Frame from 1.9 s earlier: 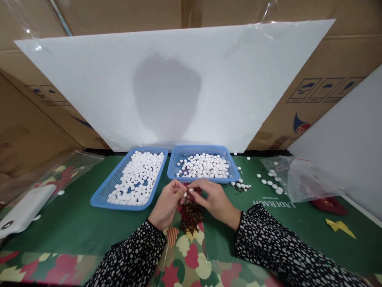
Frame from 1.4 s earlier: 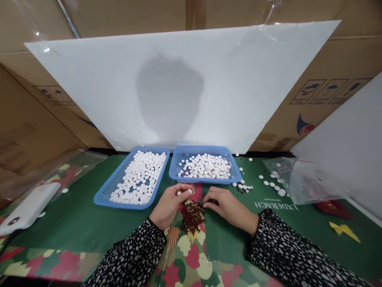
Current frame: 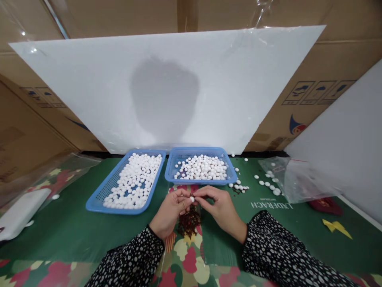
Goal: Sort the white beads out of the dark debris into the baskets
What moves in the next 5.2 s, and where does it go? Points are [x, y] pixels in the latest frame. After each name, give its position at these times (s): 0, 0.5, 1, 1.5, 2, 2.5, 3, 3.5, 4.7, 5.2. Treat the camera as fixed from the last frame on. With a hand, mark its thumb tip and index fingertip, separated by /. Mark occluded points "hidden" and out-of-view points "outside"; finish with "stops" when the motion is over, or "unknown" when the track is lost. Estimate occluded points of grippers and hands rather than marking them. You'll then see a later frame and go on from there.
white bead: [192, 199] [191, 201] [199, 174] hidden hidden hidden hidden hidden hidden hidden
white bead: hidden hidden hidden hidden [183, 196] [185, 196] [189, 198] [188, 198] [196, 183] hidden
left hand: [195, 198]/[191, 199] [195, 197]/[191, 199] [187, 190]/[189, 188] [186, 198]/[187, 195] [185, 189]/[188, 195] [189, 193]/[188, 193] [193, 199]/[186, 200] [191, 196]/[184, 202] [185, 188]/[186, 185] [188, 194]/[181, 172]
right hand: [197, 198]/[194, 198] [192, 204]/[190, 201] [198, 178]/[200, 176] [198, 190]/[190, 187] [197, 197]/[195, 196] [197, 199]/[195, 201] [195, 198]/[187, 188] [195, 202]/[187, 189] [198, 184]/[206, 169] [191, 194]/[183, 194]

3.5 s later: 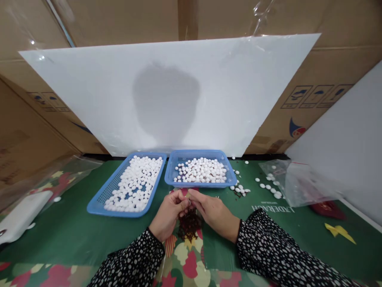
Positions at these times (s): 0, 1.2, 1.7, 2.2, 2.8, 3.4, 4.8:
white bead: [189, 201] [196, 185] hidden hidden hidden hidden hidden
left hand: [192, 199]/[184, 205] [186, 191]/[187, 187] [189, 196]/[182, 174] [144, 192]/[146, 180] [148, 182]/[156, 179] [154, 167]/[153, 166] [190, 183]/[189, 188]
right hand: [196, 205]/[187, 192] [198, 186]/[207, 172] [191, 197]/[184, 197] [207, 197]/[205, 197] [209, 191]/[206, 192] [208, 191]/[204, 191] [194, 189]/[194, 191]

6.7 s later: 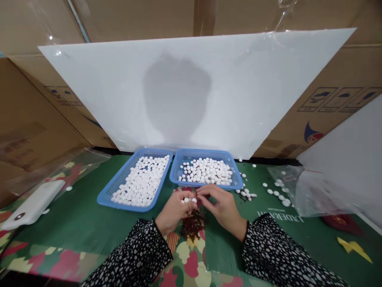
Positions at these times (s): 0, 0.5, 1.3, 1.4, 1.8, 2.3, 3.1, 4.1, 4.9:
handful of white beads: [186, 200] [185, 201] [185, 200] [185, 200] [183, 203] [177, 197] [181, 198] [179, 191] [178, 201]
white bead: [194, 200] [195, 201] [195, 201] [194, 201] [206, 171] hidden hidden hidden hidden
left hand: [201, 202]/[195, 205] [201, 201]/[195, 209] [198, 198]/[197, 206] [196, 196]/[199, 203] [193, 190]/[193, 191] [192, 191]/[190, 190] [197, 197]/[189, 198] [191, 187]/[191, 195] [191, 191]/[189, 191]
right hand: [201, 197]/[198, 197] [201, 201]/[197, 202] [195, 205]/[194, 201] [195, 204]/[194, 198] [206, 170]/[206, 169] [195, 205]/[192, 209] [198, 196]/[195, 196] [200, 182]/[201, 184] [193, 210]/[191, 212]

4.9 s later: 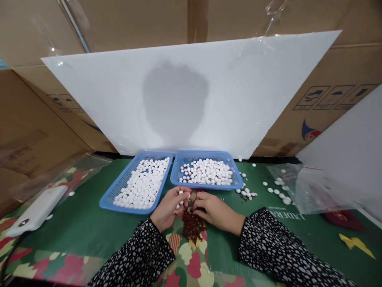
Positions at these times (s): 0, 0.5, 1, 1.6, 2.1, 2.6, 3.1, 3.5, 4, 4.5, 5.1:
handful of white beads: [180, 203] [178, 202] [179, 193] [182, 194] [185, 206] [185, 208] [185, 198] [185, 199] [184, 199] [185, 201] [180, 208]
white bead: [181, 192] [186, 192] [189, 192] [193, 195] hidden hidden hidden hidden hidden hidden hidden
left hand: [191, 192]/[190, 192] [188, 189]/[186, 192] [191, 190]/[190, 193] [194, 193]/[191, 196] [193, 191]/[198, 193] [196, 194]/[195, 197] [197, 196]/[192, 198] [197, 198]/[190, 199] [198, 199]/[189, 201] [191, 188]/[191, 197] [192, 190]/[195, 193]
right hand: [194, 211]/[193, 213] [195, 201]/[189, 202] [196, 197]/[194, 199] [196, 196]/[197, 199] [240, 159]/[239, 161] [200, 196]/[201, 200] [200, 197]/[201, 200] [199, 197]/[200, 201] [198, 198]/[198, 198] [202, 191]/[198, 189] [208, 217]/[205, 221]

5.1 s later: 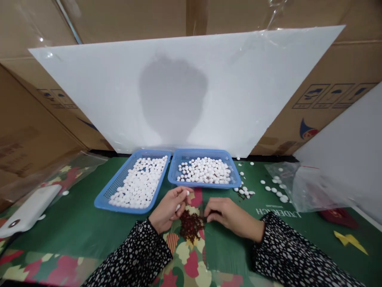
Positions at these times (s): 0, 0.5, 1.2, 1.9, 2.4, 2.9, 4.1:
handful of white beads: [178, 207] [182, 202] [184, 201] [182, 205] [185, 204] [187, 202] hidden
white bead: [188, 192] [195, 198] [197, 201] [206, 198] hidden hidden hidden
white bead: hidden hidden hidden hidden hidden [198, 202] [196, 187]
left hand: [190, 189]/[193, 193] [197, 197]/[195, 198] [200, 200]/[193, 203] [192, 192]/[191, 196] [195, 192]/[195, 198] [200, 200]/[197, 201] [193, 188]/[192, 195]
right hand: [205, 216]/[202, 221] [205, 204]/[204, 208] [201, 203]/[203, 202] [206, 203]/[205, 197] [204, 219]/[202, 219] [206, 198]/[204, 200] [198, 188]/[196, 184]

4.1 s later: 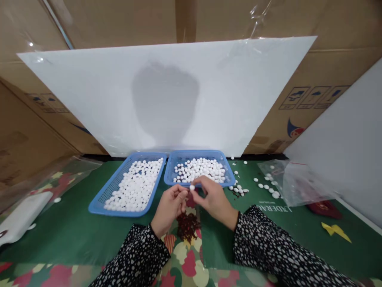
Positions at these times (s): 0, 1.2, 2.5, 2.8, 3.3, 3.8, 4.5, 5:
white bead: hidden [186, 195] [191, 199] [191, 200] [196, 199] [202, 199] [210, 199] [209, 199]
white bead: hidden hidden hidden hidden hidden [176, 209] [190, 198] [191, 200]
left hand: [188, 188]/[188, 196] [190, 194]/[188, 194] [193, 199]/[192, 200] [194, 200]/[193, 201] [190, 193]/[188, 198] [186, 195]/[185, 195] [193, 196]/[191, 198] [194, 199]/[191, 201]
right hand: [194, 188]/[192, 184] [195, 215]/[193, 217] [195, 202]/[196, 204] [195, 201]/[195, 202] [196, 201]/[194, 200] [198, 209]/[194, 214] [194, 202]/[195, 203] [193, 201]/[196, 202]

